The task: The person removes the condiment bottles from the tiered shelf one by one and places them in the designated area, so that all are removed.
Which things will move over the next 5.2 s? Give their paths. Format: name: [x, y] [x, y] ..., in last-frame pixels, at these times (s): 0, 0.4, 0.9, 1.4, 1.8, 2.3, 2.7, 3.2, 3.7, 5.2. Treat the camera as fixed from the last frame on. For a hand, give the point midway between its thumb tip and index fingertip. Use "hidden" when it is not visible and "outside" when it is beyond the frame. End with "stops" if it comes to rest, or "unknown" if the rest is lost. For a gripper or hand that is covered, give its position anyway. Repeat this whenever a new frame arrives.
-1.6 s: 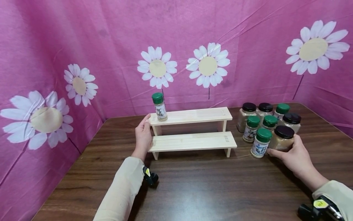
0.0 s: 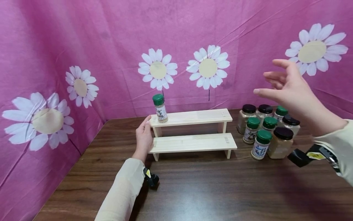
green-capped spice bottle with white label: [160, 108] [160, 108] [160, 108] [160, 108] [160, 108] [160, 108] [160, 108] [159, 108] [162, 109] [191, 94]
right hand: [270, 73] [236, 74] [206, 85] [187, 94] [175, 102] [164, 107] [164, 109] [162, 110] [164, 111] [195, 96]

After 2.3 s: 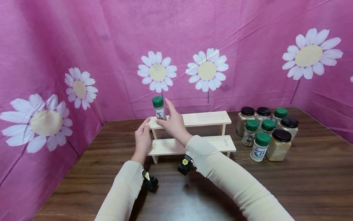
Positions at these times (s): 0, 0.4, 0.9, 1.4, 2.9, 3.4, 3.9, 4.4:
green-capped spice bottle with white label: [159, 110] [160, 110] [159, 110] [162, 111] [191, 96] [217, 95] [249, 97] [293, 99]
right hand: [164, 109] [163, 110] [162, 112] [164, 113] [195, 98] [222, 96] [252, 98] [293, 101]

